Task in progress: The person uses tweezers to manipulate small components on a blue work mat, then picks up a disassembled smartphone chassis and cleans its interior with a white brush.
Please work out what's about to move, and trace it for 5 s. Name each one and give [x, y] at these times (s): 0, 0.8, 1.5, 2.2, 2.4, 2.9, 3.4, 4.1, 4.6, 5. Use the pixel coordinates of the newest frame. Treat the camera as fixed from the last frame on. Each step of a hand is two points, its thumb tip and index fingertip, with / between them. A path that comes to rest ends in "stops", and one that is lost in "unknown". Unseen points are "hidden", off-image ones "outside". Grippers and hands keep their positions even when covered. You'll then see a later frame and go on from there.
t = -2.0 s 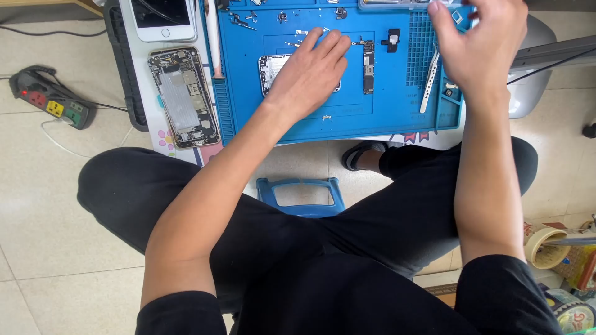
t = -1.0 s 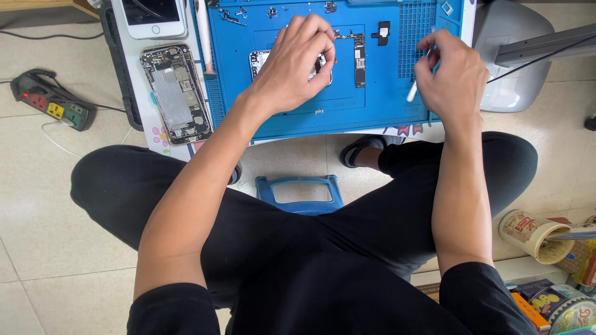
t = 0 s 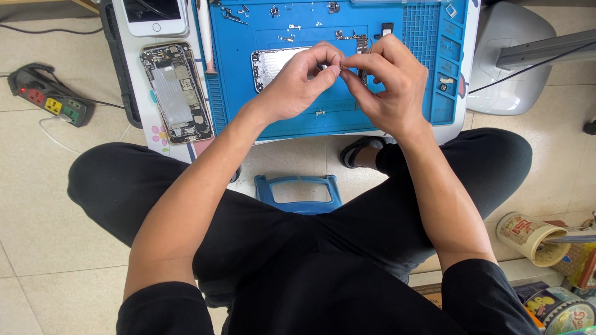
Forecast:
curved metal tweezers: [359, 78] [363, 81] [362, 84] [363, 87] [362, 88] [362, 86] [360, 89] [362, 102] [362, 99] [357, 96]
tiny metal phone component: [341, 67] [342, 75] [339, 85] [340, 84] [339, 84] [338, 82] [336, 86] [337, 90] [337, 83] [336, 77]
left hand: [338, 67]/[338, 77] [343, 75]/[346, 80] [336, 78]/[338, 88] [338, 81]/[339, 90] [336, 81]/[336, 90] [333, 78]/[337, 88] [333, 84]/[334, 92] [334, 88]/[336, 96] [334, 80]/[336, 89] [333, 73]/[332, 86]
right hand: [343, 63]/[343, 62] [344, 67]/[346, 72] [340, 77]/[345, 79] [343, 82]/[345, 82] [342, 82]/[344, 84] [343, 78]/[344, 79] [341, 84]/[342, 86] [338, 88]/[341, 94] [337, 82]/[338, 87] [337, 75]/[338, 82]

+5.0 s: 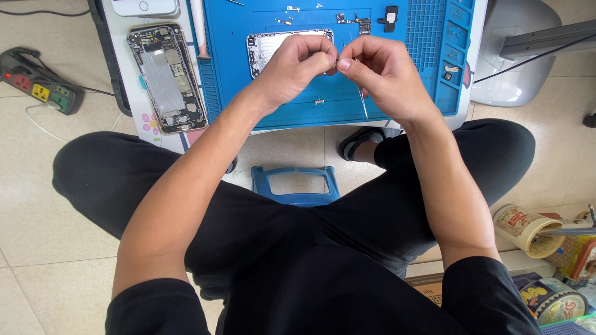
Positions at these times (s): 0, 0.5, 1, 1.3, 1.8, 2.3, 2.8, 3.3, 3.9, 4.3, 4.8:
curved metal tweezers: [359, 84] [360, 86] [361, 85] [362, 75] [366, 73] [358, 76] [357, 79] [357, 81] [357, 83] [365, 65] hidden
tiny metal phone component: [336, 63] [337, 62] [337, 57] [342, 49] [344, 48] [341, 52] [339, 53] [339, 53] [339, 53] hidden hidden
left hand: [334, 59]/[332, 73] [333, 60]/[333, 71] [334, 57]/[331, 63] [338, 50]/[339, 55] [342, 52]/[344, 48] [335, 50]/[338, 55] [334, 53]/[333, 58] [334, 54]/[333, 58] [333, 59]/[329, 62] [301, 35]/[301, 42] outside/[268, 12]
right hand: [337, 61]/[339, 69] [339, 62]/[340, 72] [339, 59]/[340, 68] [345, 48]/[345, 58] [347, 45]/[347, 59] [343, 51]/[341, 62] [341, 55]/[342, 66] [340, 55]/[339, 64] [340, 54]/[341, 64] [358, 27]/[358, 32] outside

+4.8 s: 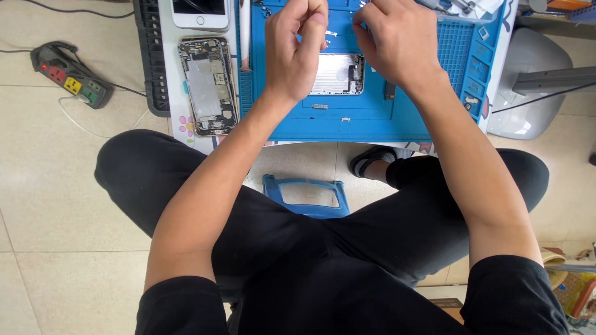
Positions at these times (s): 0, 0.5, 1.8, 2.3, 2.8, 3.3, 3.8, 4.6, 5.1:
curved metal tweezers: hidden hidden [424, 47] [432, 31] [396, 17] [386, 19] [370, 34] [373, 33] [411, 23]
left hand: [320, 18]/[318, 36] [343, 14]/[351, 13] [346, 12]/[353, 8] [337, 39]/[333, 39] [333, 34]/[334, 37] [340, 38]/[340, 26] [335, 25]/[331, 26] [338, 27]/[331, 27] [346, 26]/[342, 24]
right hand: [360, 18]/[362, 22] [345, 16]/[353, 19] [403, 73]/[438, 1] [409, 10]/[406, 17] [381, 8]/[370, 28] [370, 11]/[366, 18] [359, 25]/[359, 26] [358, 28]/[360, 27] [398, 16]/[391, 22]

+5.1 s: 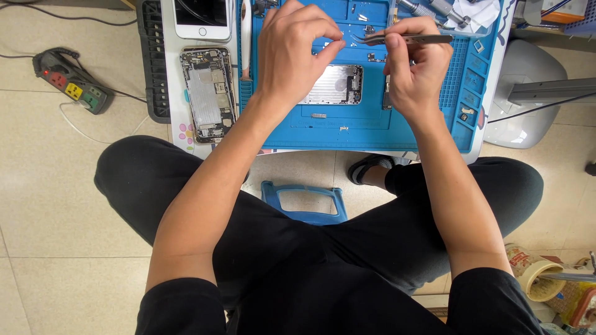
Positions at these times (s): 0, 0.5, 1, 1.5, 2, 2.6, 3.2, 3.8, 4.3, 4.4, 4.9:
curved metal tweezers: [406, 39] [408, 75] [409, 76] [405, 76] [409, 70] [390, 53] [369, 48] stops
tiny metal phone component: [343, 38] [364, 53] [363, 61] [362, 64] [360, 63] [354, 45] [340, 36] stops
left hand: [344, 41]/[339, 39] [363, 50]/[357, 49] [365, 61]/[359, 58] [362, 61]/[356, 63] [361, 60]/[356, 60] [338, 53]/[338, 38] [329, 63]/[329, 47] stops
right hand: [394, 32]/[387, 37] [389, 70]/[383, 61] [393, 70]/[385, 65] [388, 71]/[379, 65] [393, 63]/[385, 62] [377, 45]/[370, 44] [360, 42]/[355, 40] stops

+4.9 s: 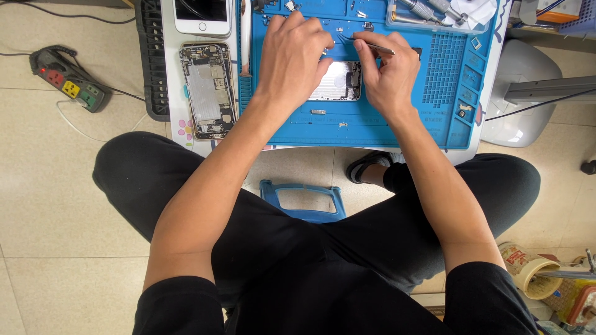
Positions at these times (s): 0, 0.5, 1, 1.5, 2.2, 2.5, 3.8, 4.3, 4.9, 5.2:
curved metal tweezers: [369, 45] [369, 46] [367, 47] [367, 47] [434, 65] [447, 90] [430, 101] stops
gray precision screwdriver: hidden hidden hidden hidden hidden hidden hidden hidden [455, 61] [428, 69]
left hand: [332, 59]/[329, 45] [332, 60]/[329, 46] [334, 59]/[329, 45] [333, 59]/[329, 45] [337, 104]/[339, 76] [335, 103]/[340, 83] [337, 105]/[349, 84] [335, 105]/[339, 81] [336, 104]/[349, 55] [331, 98]/[346, 67]
right hand: [359, 40]/[354, 37] [359, 41]/[354, 38] [357, 43]/[352, 39] [357, 42]/[353, 39] [417, 52]/[414, 43] [449, 89]/[440, 85] unknown

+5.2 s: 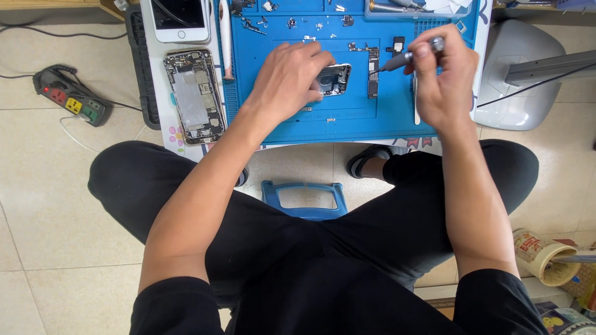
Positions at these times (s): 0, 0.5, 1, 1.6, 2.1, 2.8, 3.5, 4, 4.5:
gray precision screwdriver: [406, 58] [349, 74] [344, 74] [342, 75] [325, 68] [323, 65] [322, 64] [322, 63] [337, 60]
left hand: [318, 95]/[328, 63] [311, 75]/[336, 60] [302, 77]/[318, 74] [303, 77]/[315, 78] [313, 79]/[307, 86] [317, 79]/[314, 71] [317, 79]/[313, 73] [317, 78]/[317, 70] [313, 66]/[316, 68]
right hand: [419, 42]/[413, 46] [342, 70]/[344, 75] [338, 71]/[342, 75] [337, 71]/[342, 75] [330, 63]/[325, 61] [332, 60]/[323, 45] [334, 66]/[325, 55] [337, 65]/[326, 51] [328, 55]/[328, 38]

